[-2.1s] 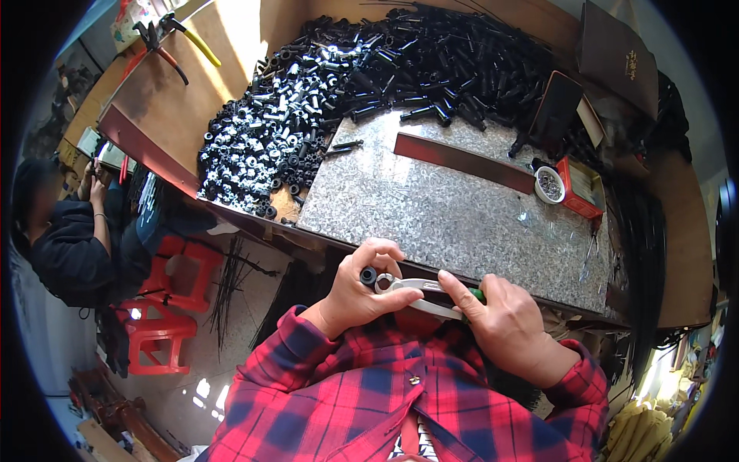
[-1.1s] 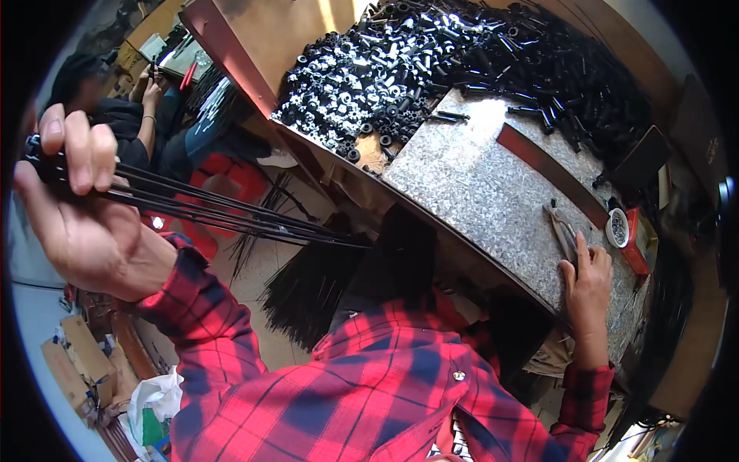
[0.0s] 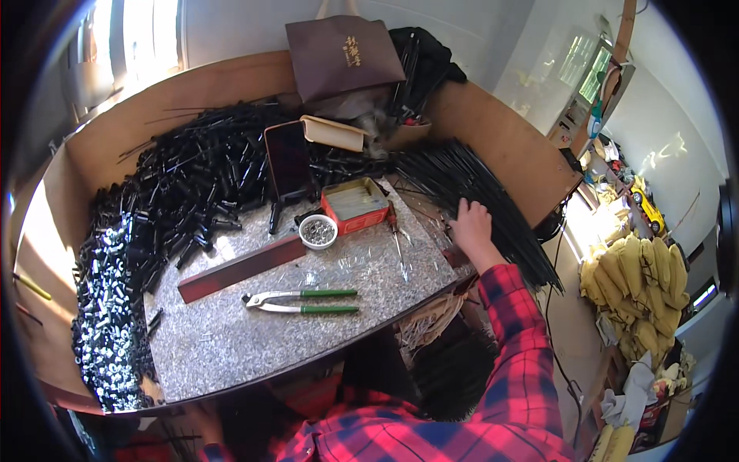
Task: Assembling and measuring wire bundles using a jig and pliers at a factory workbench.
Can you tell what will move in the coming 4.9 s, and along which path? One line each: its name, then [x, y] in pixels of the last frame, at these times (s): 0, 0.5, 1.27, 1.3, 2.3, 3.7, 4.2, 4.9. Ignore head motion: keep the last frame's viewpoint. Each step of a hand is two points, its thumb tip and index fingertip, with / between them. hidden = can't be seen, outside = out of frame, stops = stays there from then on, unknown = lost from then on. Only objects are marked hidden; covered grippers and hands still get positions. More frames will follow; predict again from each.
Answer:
bundle of black umbrella ribs: hidden hidden hidden hidden [497, 205] [511, 163] [423, 120] [159, 270]
left hand: [206, 397]/[189, 388] [293, 394]/[282, 378] [288, 389]/[282, 381] [289, 390]/[283, 381] [295, 392]/[288, 379] [294, 393]/[284, 382] [328, 361]/[291, 315] [226, 280]/[152, 247]
right hand: [453, 226]/[463, 203] [464, 217]/[468, 207] [478, 217]/[487, 209] [479, 216]/[488, 207] [497, 211]/[501, 209] [514, 163]/[518, 162] [455, 140]/[464, 136] [199, 254]/[195, 243]

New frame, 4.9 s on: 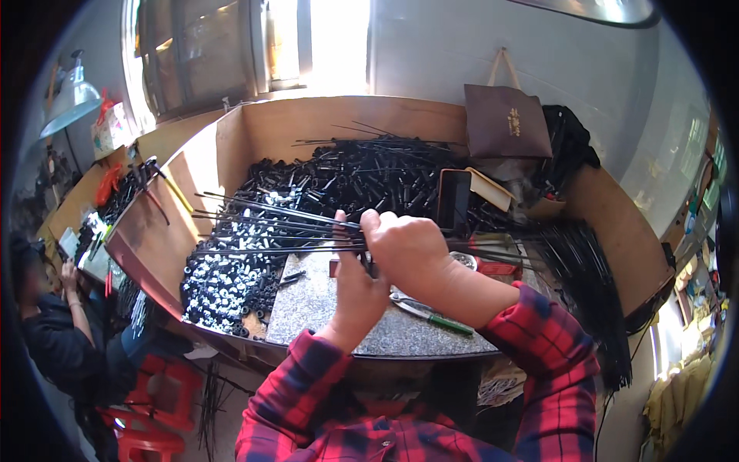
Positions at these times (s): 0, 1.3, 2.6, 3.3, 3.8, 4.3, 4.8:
bundle of black umbrella ribs: [341, 234] [357, 284] [334, 258] [365, 295] [382, 328] [388, 326] [391, 319]
left hand: [391, 264]/[342, 216] [362, 266]/[364, 260] [360, 269]/[366, 256] [391, 314]/[405, 300] [397, 377]/[406, 329] [399, 373]/[405, 326] [389, 357]/[407, 325]
right hand: [380, 237]/[382, 227] [581, 279]/[582, 276] [443, 321]/[448, 305] [395, 381]/[397, 386] [390, 374]/[386, 358] [420, 394]/[416, 390] [398, 254]/[383, 248]

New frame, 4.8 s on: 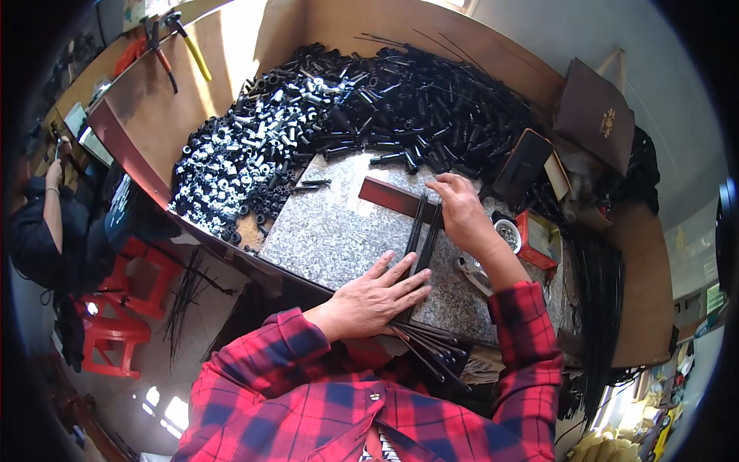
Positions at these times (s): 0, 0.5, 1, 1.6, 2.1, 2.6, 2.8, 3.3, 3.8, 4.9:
left hand: [395, 314]/[428, 286] [397, 335]/[429, 287] [400, 333]/[427, 286] [392, 312]/[423, 281] [388, 298]/[418, 275] [400, 326]/[417, 272] [397, 326]/[413, 273] [397, 328]/[412, 274] [392, 329]/[408, 270] [383, 310]/[418, 272]
right hand: [447, 199]/[433, 186] [444, 196]/[429, 187] [452, 190]/[441, 179] [536, 207]/[537, 200] [537, 243]/[540, 237] [532, 216]/[533, 211] [480, 217]/[472, 207] [452, 214]/[446, 207] [451, 213]/[444, 204] [459, 215]/[449, 204]

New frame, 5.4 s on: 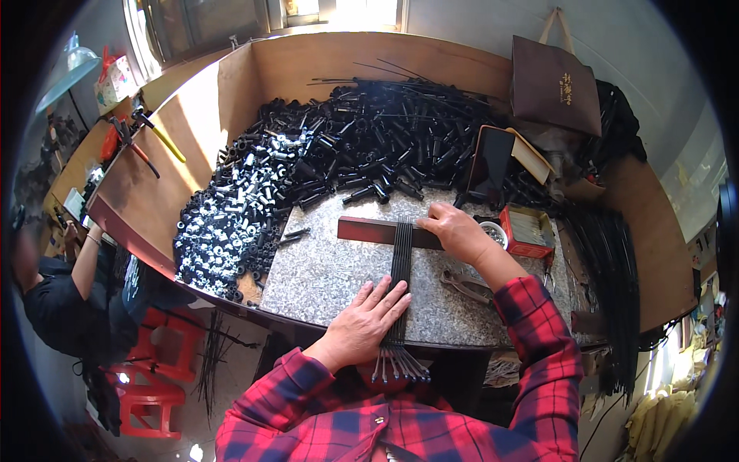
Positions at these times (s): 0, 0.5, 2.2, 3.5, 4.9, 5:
red-handled awl: [547, 270] [547, 270] [448, 204] [432, 203] [474, 202] [482, 207]
right hand: [436, 231]/[424, 225] [532, 221]/[533, 218] [436, 207]/[452, 182] [427, 198]/[453, 179] [464, 198]/[488, 179] [473, 199]/[497, 181]

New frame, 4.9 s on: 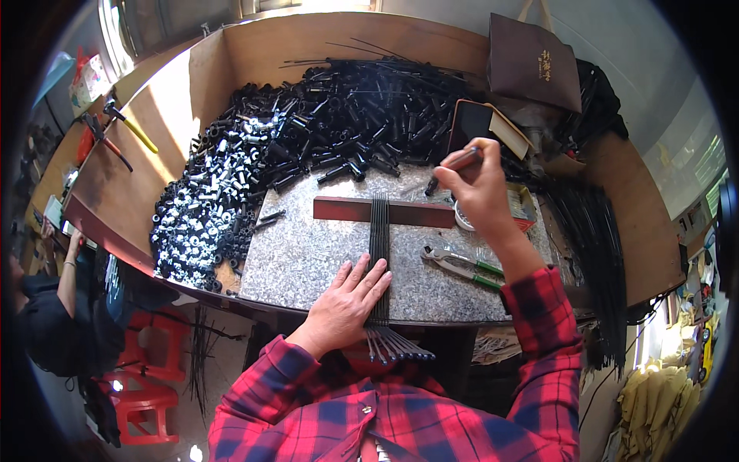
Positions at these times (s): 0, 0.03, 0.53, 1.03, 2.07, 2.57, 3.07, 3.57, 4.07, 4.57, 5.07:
red-handled awl: [451, 166] [458, 172] [503, 242] [499, 247] stops
left hand: [371, 319]/[389, 273] [370, 318]/[389, 273] [364, 305]/[388, 274] [364, 305]/[387, 275] [380, 317]/[389, 275] [385, 328]/[386, 277] unknown
right hand: [440, 171]/[465, 152] [450, 172]/[474, 153] [508, 244]/[518, 239] [508, 225]/[515, 223] [439, 196]/[425, 187] [418, 204]/[406, 195] [417, 205]/[406, 198] [412, 205]/[402, 197] [413, 203]/[399, 194] [408, 203]/[396, 195] [405, 203]/[392, 194]

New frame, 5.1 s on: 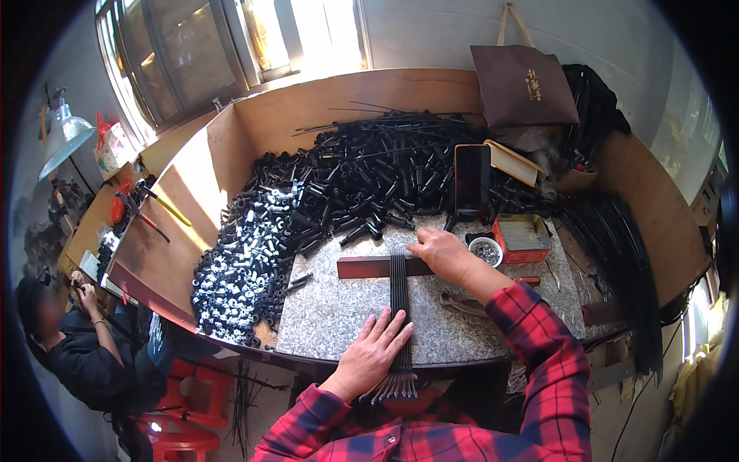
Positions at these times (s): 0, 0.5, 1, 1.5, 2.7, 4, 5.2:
bundle of black umbrella ribs: [400, 321] [403, 320] [404, 311] [398, 321] [368, 343] [382, 334] [389, 339]
left hand: [402, 355]/[410, 324] [400, 356]/[412, 320] [411, 366]/[417, 322] [419, 385]/[421, 327] [430, 369]/[435, 350] [418, 356]/[420, 344] [438, 391]/[436, 356]
right hand: [424, 253]/[411, 246] [433, 245]/[414, 237] [531, 241]/[533, 234] [531, 232]/[534, 224] [480, 322]/[468, 318] [463, 349]/[435, 340] [415, 393]/[392, 361]

